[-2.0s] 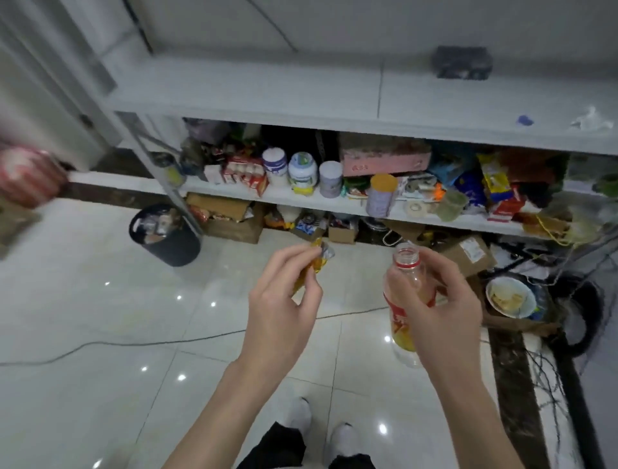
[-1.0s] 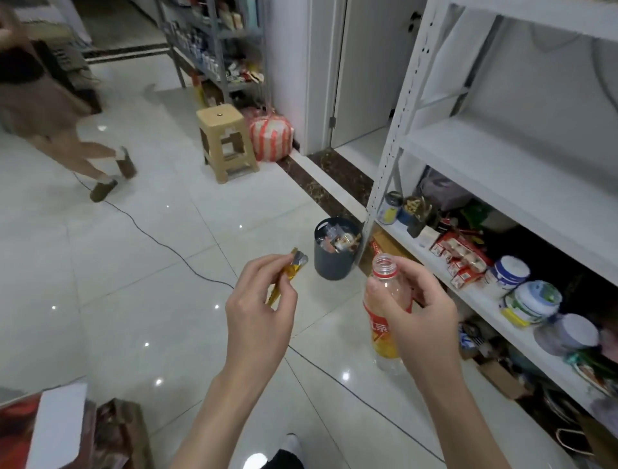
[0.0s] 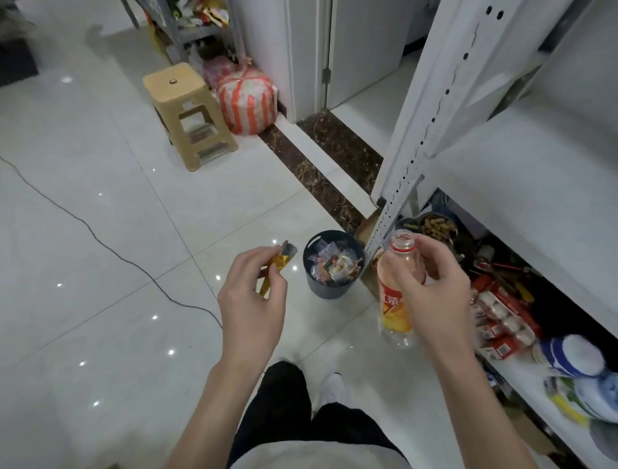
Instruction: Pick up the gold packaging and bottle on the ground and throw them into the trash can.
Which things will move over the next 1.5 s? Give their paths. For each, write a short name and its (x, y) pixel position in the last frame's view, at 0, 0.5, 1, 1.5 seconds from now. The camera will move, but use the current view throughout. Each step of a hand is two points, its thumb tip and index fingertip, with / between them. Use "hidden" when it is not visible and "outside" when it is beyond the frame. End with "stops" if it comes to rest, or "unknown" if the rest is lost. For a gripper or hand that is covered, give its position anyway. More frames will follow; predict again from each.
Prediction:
gold foil wrapper: (277, 264) (278, 175) (300, 207) (312, 245)
clear plastic bottle with red and yellow label: (398, 290) (344, 181) (332, 207) (331, 244)
left hand: (271, 268)/(280, 250) (275, 178)/(283, 164) (302, 208)/(306, 201) (314, 244)/(315, 239)
right hand: (387, 256)/(404, 234) (342, 161)/(355, 147) (337, 196)/(345, 190) (334, 234)/(340, 232)

